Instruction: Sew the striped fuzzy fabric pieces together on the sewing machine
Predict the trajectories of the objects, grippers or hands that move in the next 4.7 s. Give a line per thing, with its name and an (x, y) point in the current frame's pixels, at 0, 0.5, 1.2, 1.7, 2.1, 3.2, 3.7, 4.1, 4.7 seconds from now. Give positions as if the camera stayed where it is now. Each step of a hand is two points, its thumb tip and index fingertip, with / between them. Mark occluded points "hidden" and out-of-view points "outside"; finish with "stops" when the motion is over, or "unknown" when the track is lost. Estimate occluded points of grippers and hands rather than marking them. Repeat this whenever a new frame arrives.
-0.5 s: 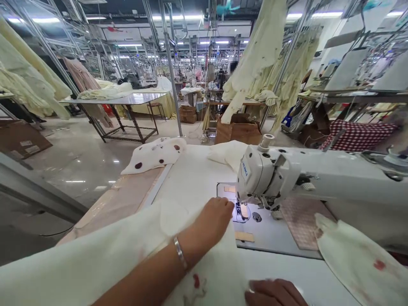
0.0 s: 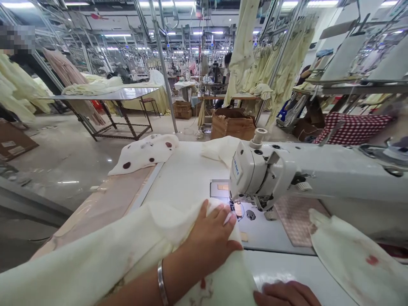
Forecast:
large cream fuzzy printed garment: (166, 247) (171, 235) (166, 238) (170, 211) (169, 206) (146, 236) (125, 275) (119, 276) (113, 286)
left hand: (245, 244)/(237, 216) (237, 226)/(232, 220) outside/(252, 285) (234, 249)/(237, 241) (232, 235)/(235, 235) unknown

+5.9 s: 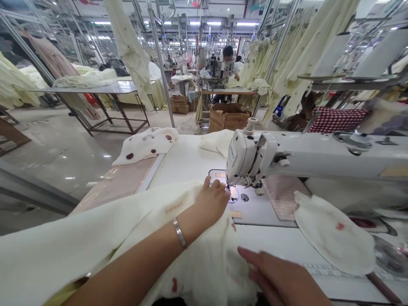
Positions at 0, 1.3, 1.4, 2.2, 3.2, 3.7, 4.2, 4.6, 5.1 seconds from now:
large cream fuzzy printed garment: (159, 225) (167, 215) (168, 215) (170, 201) (165, 193) (164, 195) (164, 196) (165, 193) (171, 184)
left hand: (222, 198)/(224, 200) (231, 216)/(229, 217) (231, 214)/(229, 215) (220, 190)/(223, 186) (221, 223)/(224, 210) (221, 223)/(220, 223) (222, 232)/(222, 225) (225, 218)/(227, 212) (226, 207)/(228, 194)
right hand: (255, 270)/(238, 250) (249, 197)/(244, 195) (249, 197)/(245, 195) (236, 215)/(241, 216) (229, 220)/(224, 218) (234, 220)/(231, 224) (235, 226)/(230, 231) (235, 224)/(232, 227) (234, 211)/(233, 213)

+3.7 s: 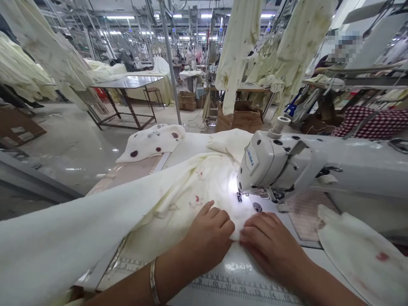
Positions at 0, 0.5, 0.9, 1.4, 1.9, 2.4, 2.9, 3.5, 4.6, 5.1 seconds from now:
large cream fuzzy printed garment: (167, 200) (168, 200) (169, 197) (175, 187) (178, 190) (179, 186) (177, 184) (167, 209) hidden hidden
left hand: (230, 236)/(230, 236) (232, 247)/(232, 239) (235, 231)/(238, 222) (237, 217)/(239, 202) (238, 214)/(233, 219) (240, 208)/(235, 211) (218, 205)/(218, 195) (236, 207)/(234, 209) unknown
right hand: (247, 236)/(243, 239) (247, 242)/(241, 246) (248, 239)/(244, 242) (246, 223)/(244, 224) (259, 203)/(250, 210) (256, 208)/(251, 206) (260, 207)/(254, 205) (237, 252)/(230, 235) unknown

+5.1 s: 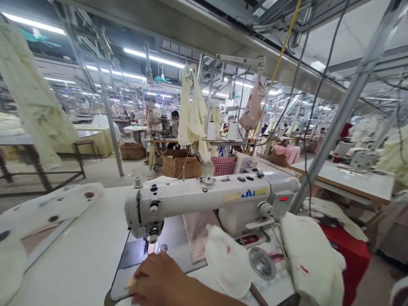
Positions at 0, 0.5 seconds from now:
right hand: outside/(128, 296) outside/(155, 288)

